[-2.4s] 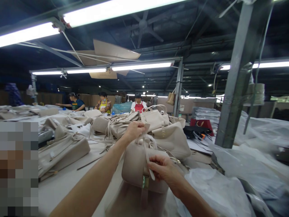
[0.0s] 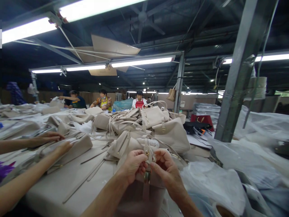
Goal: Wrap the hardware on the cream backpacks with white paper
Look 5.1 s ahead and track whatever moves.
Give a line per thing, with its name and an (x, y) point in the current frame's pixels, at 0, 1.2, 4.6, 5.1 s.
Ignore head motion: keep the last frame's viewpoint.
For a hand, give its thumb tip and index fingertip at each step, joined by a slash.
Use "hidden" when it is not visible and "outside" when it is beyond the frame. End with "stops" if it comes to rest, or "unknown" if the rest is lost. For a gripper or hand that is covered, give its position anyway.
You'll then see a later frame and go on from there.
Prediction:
cream backpack: (143, 183) (143, 184) (148, 182) (148, 182)
cream leather buckle tag: (148, 160) (148, 161) (146, 170) (145, 170)
left hand: (148, 159)/(148, 159) (152, 168)/(152, 168) (144, 167)/(141, 170) (143, 166)/(140, 168)
right hand: (150, 162)/(154, 155) (152, 167)/(154, 170) unknown

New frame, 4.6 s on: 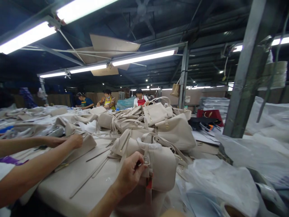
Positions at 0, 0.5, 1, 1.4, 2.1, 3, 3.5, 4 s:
cream backpack: (148, 180) (148, 180) (146, 176) (143, 175) (140, 175) (142, 178) (143, 174) (144, 174)
cream leather buckle tag: (146, 168) (145, 168) hidden hidden (141, 179) (144, 189) (137, 187) (140, 188)
left hand: (144, 165)/(141, 167) (143, 164)/(140, 166) (136, 165)/(133, 167) (138, 169)/(139, 170) (142, 187)/(142, 170) (145, 205)/(146, 203) (144, 174)/(147, 178) (146, 175)/(149, 182)

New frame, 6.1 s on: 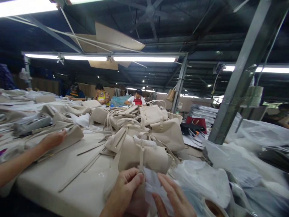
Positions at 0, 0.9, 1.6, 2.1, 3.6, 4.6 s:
cream backpack: (140, 174) (134, 174) (135, 176) (135, 177) (135, 175) (135, 179)
cream leather buckle tag: (141, 182) (131, 183) (130, 176) (131, 177) (134, 183) (131, 182)
white paper sheet: (156, 192) (141, 177) (137, 174) (137, 178) (141, 180) (140, 189)
left hand: (146, 174)/(141, 186) (134, 170)/(132, 183) (132, 173)/(126, 181) (132, 172)/(125, 183) (134, 177)/(129, 156) (137, 179)/(135, 177)
right hand: (159, 192)/(158, 177) (143, 164)/(142, 168) (134, 158)/(141, 151) (135, 157)/(141, 150) (140, 152)/(143, 148) (134, 158)/(136, 150)

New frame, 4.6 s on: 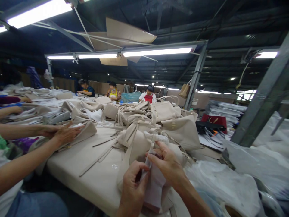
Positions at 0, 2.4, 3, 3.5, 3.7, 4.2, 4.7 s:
cream backpack: (149, 174) (151, 167) (149, 167) (151, 165) (151, 165) (151, 172) (149, 174)
white paper sheet: (154, 184) (154, 175) (149, 173) stops
left hand: (151, 174)/(149, 172) (160, 163)/(160, 166) (147, 160)/(141, 158) (146, 161)/(149, 160) (153, 159)/(150, 159) (148, 160)/(149, 164) (147, 161)/(149, 166)
right hand: (147, 154)/(149, 146) (167, 171)/(163, 164) (153, 153)/(155, 149) (153, 153)/(156, 155) (152, 152)/(155, 157) (151, 157)/(150, 159) (152, 160)/(153, 150)

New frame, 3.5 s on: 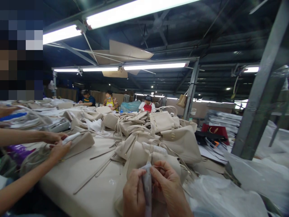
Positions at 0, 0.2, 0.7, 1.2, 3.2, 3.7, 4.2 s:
cream backpack: (150, 180) (150, 179) (149, 187) (148, 189) (150, 180) (146, 180) (145, 178)
white paper sheet: (147, 187) (148, 187) (149, 187) (148, 186) (153, 176) (152, 177) (150, 179)
left hand: (145, 175)/(148, 174) (152, 173)/(149, 173) (146, 174)/(148, 178) (145, 175)/(148, 181) (154, 173)/(154, 179) (153, 178)/(158, 180) (152, 175)/(153, 172)
right hand: (151, 166)/(155, 169) (151, 166)/(154, 171) (150, 170)/(149, 173) (151, 174)/(151, 163) unknown

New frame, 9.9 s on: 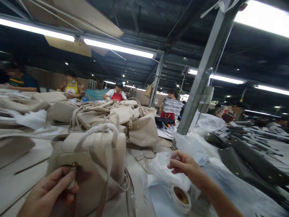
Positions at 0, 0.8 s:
cream backpack: (88, 172) (82, 178)
small white paper piece: (173, 160) (75, 190)
left hand: (78, 172)/(75, 177) (61, 182)/(53, 199)
right hand: (169, 161)/(170, 161) (77, 196)/(74, 196)

